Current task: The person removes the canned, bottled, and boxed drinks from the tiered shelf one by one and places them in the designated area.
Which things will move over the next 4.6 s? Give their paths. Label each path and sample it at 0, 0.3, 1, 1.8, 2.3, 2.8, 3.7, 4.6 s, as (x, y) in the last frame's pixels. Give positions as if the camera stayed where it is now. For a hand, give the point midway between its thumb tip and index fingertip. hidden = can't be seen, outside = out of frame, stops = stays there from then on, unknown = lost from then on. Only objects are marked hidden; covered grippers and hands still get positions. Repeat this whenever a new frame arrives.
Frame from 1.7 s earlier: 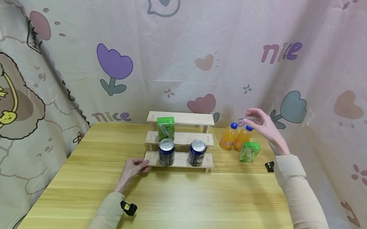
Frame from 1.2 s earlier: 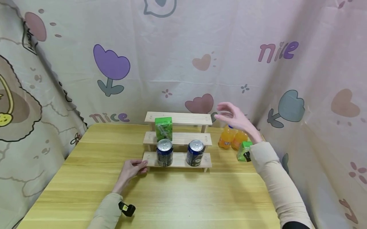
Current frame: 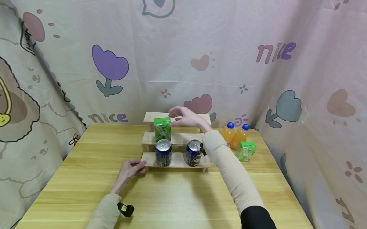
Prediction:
green drink carton: (163, 129) (163, 129) (163, 129) (162, 127) (165, 123) (175, 118) (207, 120) (226, 133)
right hand: (165, 119) (161, 121) (160, 125) (160, 122) (164, 117) (176, 112) (211, 116) (230, 130)

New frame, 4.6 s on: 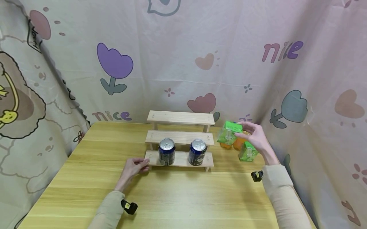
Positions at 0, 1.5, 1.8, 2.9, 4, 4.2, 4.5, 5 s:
green drink carton: (229, 133) (231, 146) (231, 146) (229, 149) (232, 150) stops
right hand: (234, 129) (232, 142) (232, 143) (230, 146) (235, 147) (236, 147) (236, 146) (238, 143)

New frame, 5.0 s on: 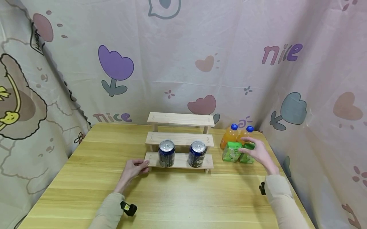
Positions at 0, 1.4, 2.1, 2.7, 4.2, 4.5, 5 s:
blue drink can: (197, 154) (197, 154) (197, 154) (197, 154) (201, 154) (207, 154) (219, 154)
right hand: (238, 145) (212, 153) (196, 151) (193, 151) (198, 151) (204, 151) (217, 151)

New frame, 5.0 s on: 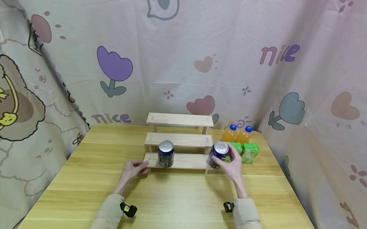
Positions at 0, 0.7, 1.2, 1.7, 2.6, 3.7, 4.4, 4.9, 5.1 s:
blue drink can: (218, 155) (238, 156) (249, 159) (254, 160) (253, 163) stops
right hand: (216, 151) (237, 153) (248, 156) (253, 157) (253, 159) (253, 161) (254, 161) (248, 155) (239, 154)

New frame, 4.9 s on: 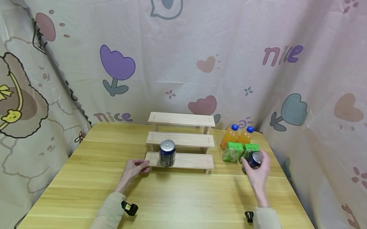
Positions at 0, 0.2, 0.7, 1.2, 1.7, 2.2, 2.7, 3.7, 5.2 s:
blue drink can: (167, 153) (167, 153) (167, 153) (167, 153) (167, 153) (167, 153) (167, 154) (168, 153) (203, 150)
right hand: (249, 155) (240, 154) (216, 153) (190, 151) (173, 151) (164, 150) (160, 150) (160, 150) (197, 146)

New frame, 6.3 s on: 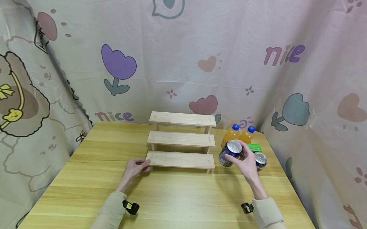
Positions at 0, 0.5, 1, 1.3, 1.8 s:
blue drink can: (230, 153) (234, 157) (236, 160) stops
right hand: (228, 149) (232, 153) (234, 156) stops

